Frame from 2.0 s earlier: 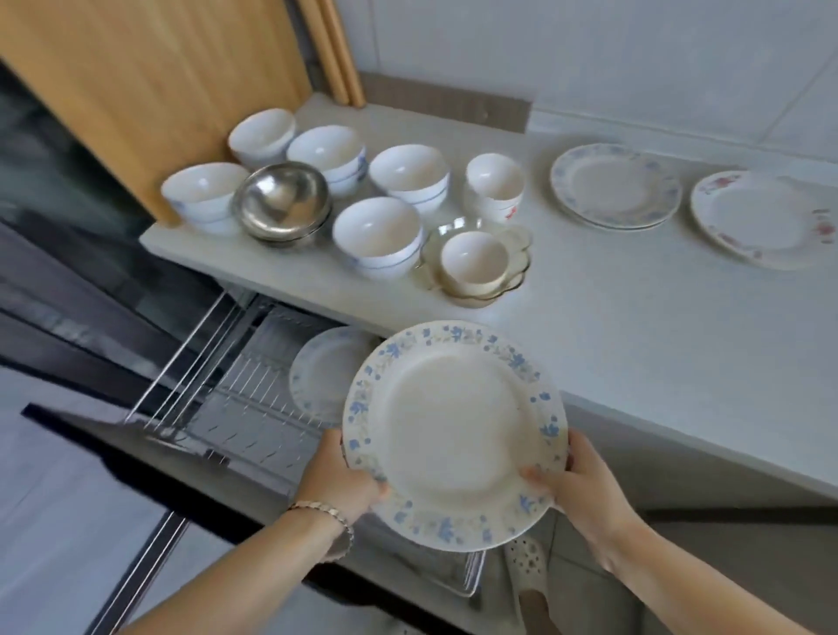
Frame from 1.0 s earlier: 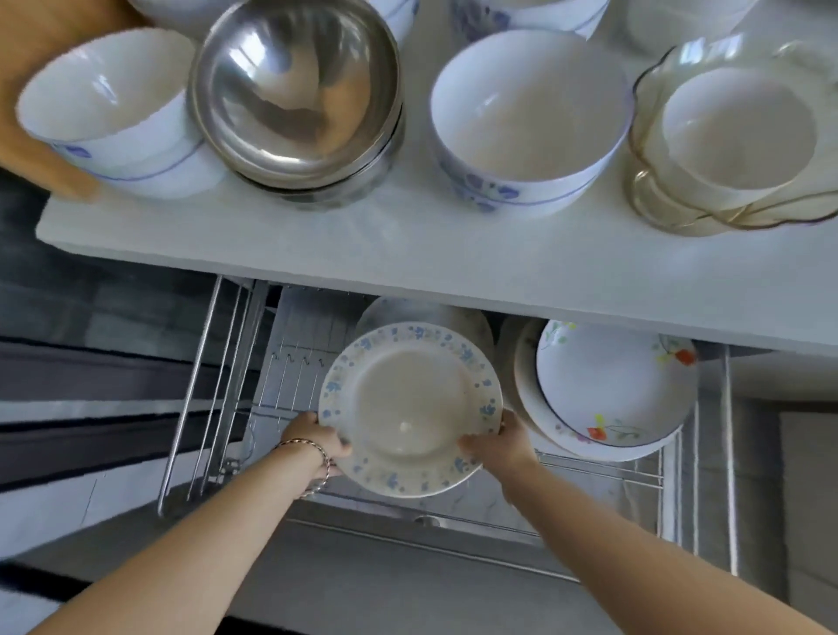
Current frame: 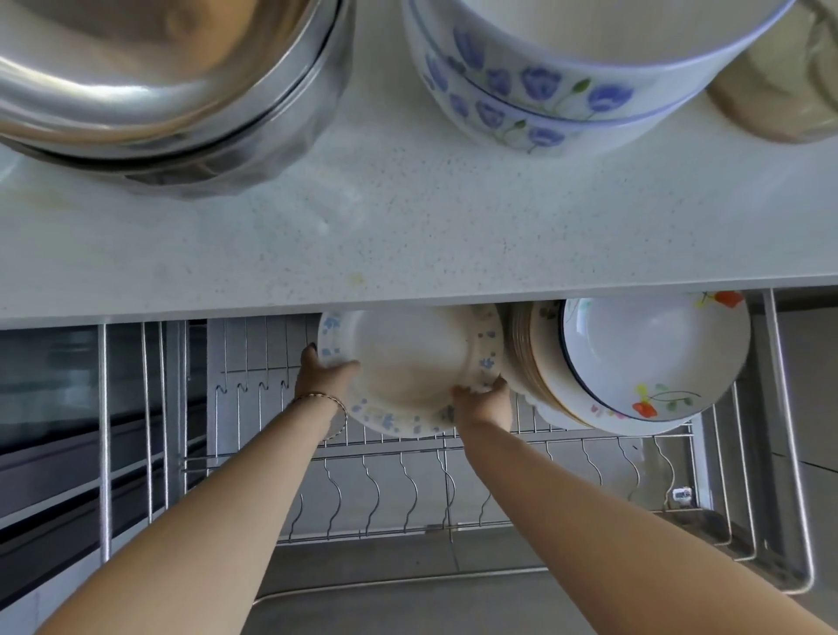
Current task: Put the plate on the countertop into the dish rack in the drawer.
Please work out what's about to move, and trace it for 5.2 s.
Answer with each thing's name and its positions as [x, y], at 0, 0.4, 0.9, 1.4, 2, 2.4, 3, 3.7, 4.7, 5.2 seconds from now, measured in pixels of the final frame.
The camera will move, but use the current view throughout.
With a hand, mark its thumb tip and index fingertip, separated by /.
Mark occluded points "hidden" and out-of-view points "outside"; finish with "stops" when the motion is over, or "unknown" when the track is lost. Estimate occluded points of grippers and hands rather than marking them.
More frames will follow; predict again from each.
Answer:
pink floral plate stack: outside outside outside outside outside outside outside outside [403, 394] [399, 360]
left hand: [354, 365]/[329, 349] [372, 378]/[351, 380] [341, 394]/[332, 372] [528, 404]/[547, 420] outside outside outside outside [343, 430]/[326, 419] [344, 386]/[321, 371]
right hand: [459, 390]/[483, 374] [480, 386]/[491, 380] [457, 387]/[464, 394] [620, 443]/[607, 457] outside outside outside outside [478, 399]/[481, 373] [484, 374]/[498, 360]

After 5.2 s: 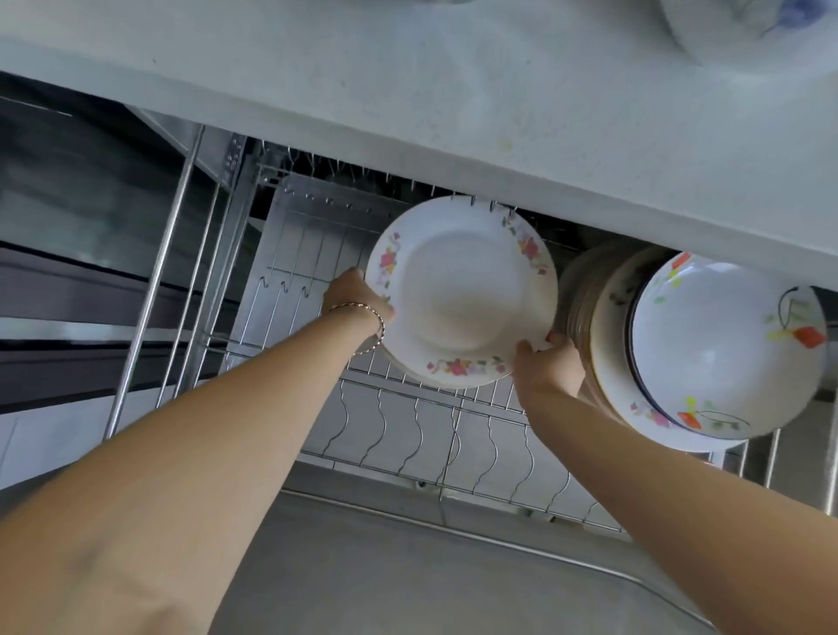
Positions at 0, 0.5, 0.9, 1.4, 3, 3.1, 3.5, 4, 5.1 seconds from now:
pink floral plate stack: [461, 292] [460, 293] [460, 323] [459, 322] [475, 309] stops
left hand: [389, 310]/[368, 291] [385, 277]/[377, 283] [398, 329]/[365, 292] [397, 321]/[378, 301] unknown
right hand: [528, 343]/[542, 338] [490, 341]/[504, 332] [489, 372]/[508, 358] [495, 374]/[504, 376] outside outside outside outside outside

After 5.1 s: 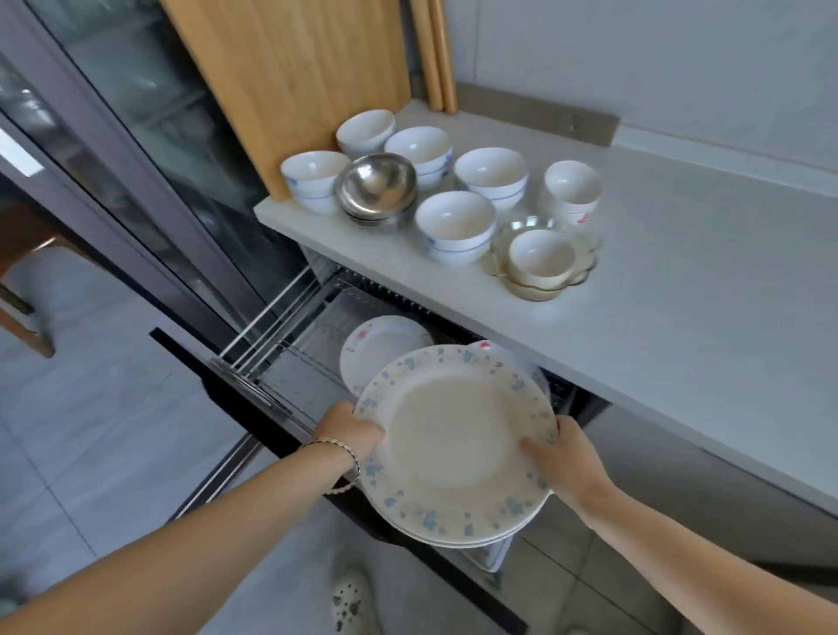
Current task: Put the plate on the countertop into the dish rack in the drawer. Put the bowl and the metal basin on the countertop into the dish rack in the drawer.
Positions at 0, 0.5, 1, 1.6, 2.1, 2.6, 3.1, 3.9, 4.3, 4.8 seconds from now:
blue floral plate stack: [456, 443] [337, 389] [373, 354] [386, 351] [387, 354] [393, 351] [392, 353] [382, 341] stops
blue tulip bowl stack: [456, 225] [456, 225] [456, 225] [456, 225] [456, 225] [456, 225] [456, 225] [456, 225] [461, 229] [407, 361]
left hand: [378, 431]/[379, 427] [295, 372]/[299, 372] [339, 342]/[340, 341] [359, 336]/[360, 331] [362, 356]/[365, 346] [367, 348]/[371, 338] [366, 345]/[362, 333] [382, 266]/[394, 266] [390, 245]/[398, 244] [376, 339]/[397, 331]
right hand: [523, 443]/[528, 431] [389, 410]/[392, 401] [407, 381]/[417, 377] [414, 386]/[435, 389] [392, 381]/[405, 388] [395, 380]/[408, 384] [400, 370]/[421, 392] [425, 279]/[416, 289] [447, 252]/[463, 249] [420, 384]/[439, 360]

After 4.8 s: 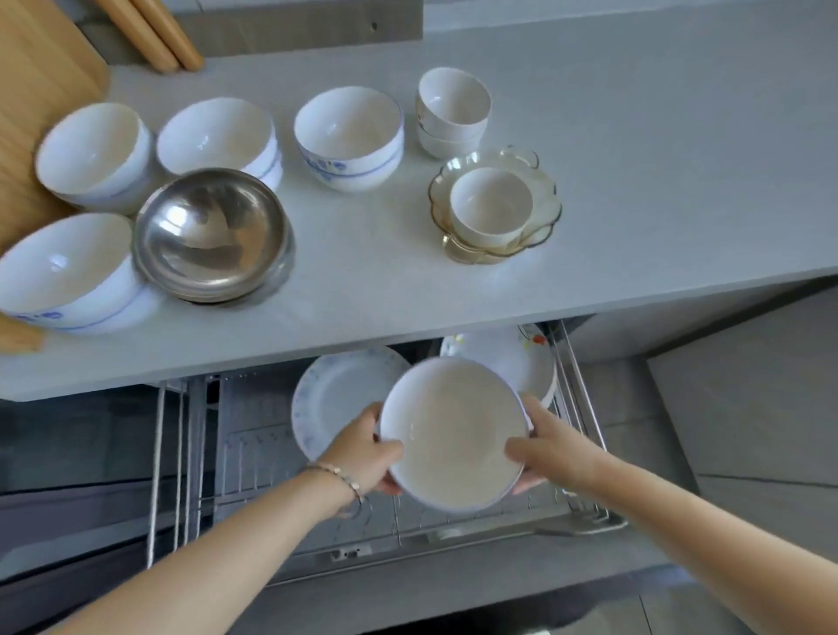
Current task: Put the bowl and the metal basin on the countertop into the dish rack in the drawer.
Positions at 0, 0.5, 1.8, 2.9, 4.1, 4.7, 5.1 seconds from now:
blue tulip bowl stack: [454, 433] [525, 488] [553, 473] stops
stacked metal basins: [212, 236] [212, 236] [212, 236] [244, 404] [231, 404] stops
left hand: [397, 440]/[400, 404] [490, 491]/[484, 474] [425, 384]/[446, 382] [172, 458]/[171, 452] [229, 447]/[230, 436] [294, 414]/[309, 411] [460, 263]/[459, 273]
right hand: [503, 451]/[485, 402] [571, 486]/[561, 475] [517, 352]/[500, 346] [273, 414]/[256, 382] [314, 467]/[304, 463] [368, 416]/[361, 407] [515, 242]/[518, 257]

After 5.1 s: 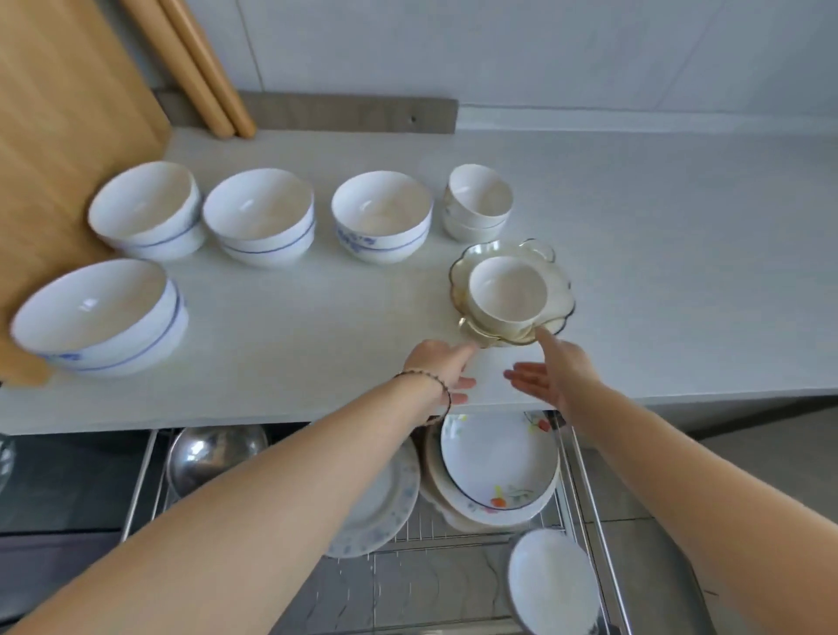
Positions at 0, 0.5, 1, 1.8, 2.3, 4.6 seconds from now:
scalloped glass dish with small white bowl: [511, 293] [487, 335] [269, 627] [199, 602] [191, 595] [191, 588]
large blue-rimmed white bowl stack: [101, 317] [101, 317] [101, 317] [101, 317] [101, 317] [229, 457]
left hand: [475, 348]/[473, 358] [452, 376]/[440, 338] outside/[223, 593] outside outside [195, 494]/[198, 487]
right hand: [529, 333]/[531, 345] [521, 376]/[520, 361] [352, 564]/[346, 572] [241, 559]/[266, 532] [232, 597]/[260, 545] [248, 465]/[251, 439]

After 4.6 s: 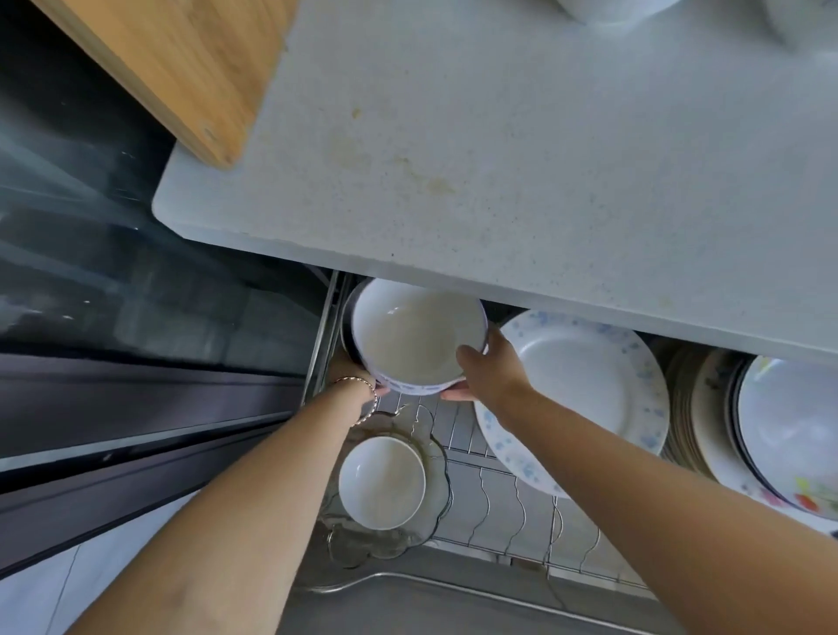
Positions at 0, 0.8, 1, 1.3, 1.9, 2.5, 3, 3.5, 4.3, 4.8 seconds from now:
stacked metal basins: [347, 321] [370, 370] [377, 374] [371, 378] [375, 380] hidden hidden hidden [468, 355] [468, 355]
large blue-rimmed white bowl stack: [418, 333] [413, 327] [413, 327] [402, 326] [405, 326] [412, 337] stops
blue-rimmed white bowl stack: [615, 10] [615, 10] [615, 10] [615, 10] [615, 10] [615, 10] [615, 10] [683, 31] outside outside
left hand: [372, 366]/[368, 355] [374, 383]/[375, 345] [360, 355]/[364, 344] [350, 351]/[359, 344] [359, 355]/[373, 355] [401, 377]/[415, 395] [566, 7]/[600, 5] [544, 69]/[532, 91] [831, 629]/[824, 564] [792, 608]/[771, 568]
right hand: [461, 355]/[455, 319] [457, 350]/[461, 318] [457, 351]/[467, 321] [445, 354]/[451, 314] [449, 345]/[456, 308] [487, 392]/[481, 399] outside [770, 115]/[729, 97] outside outside

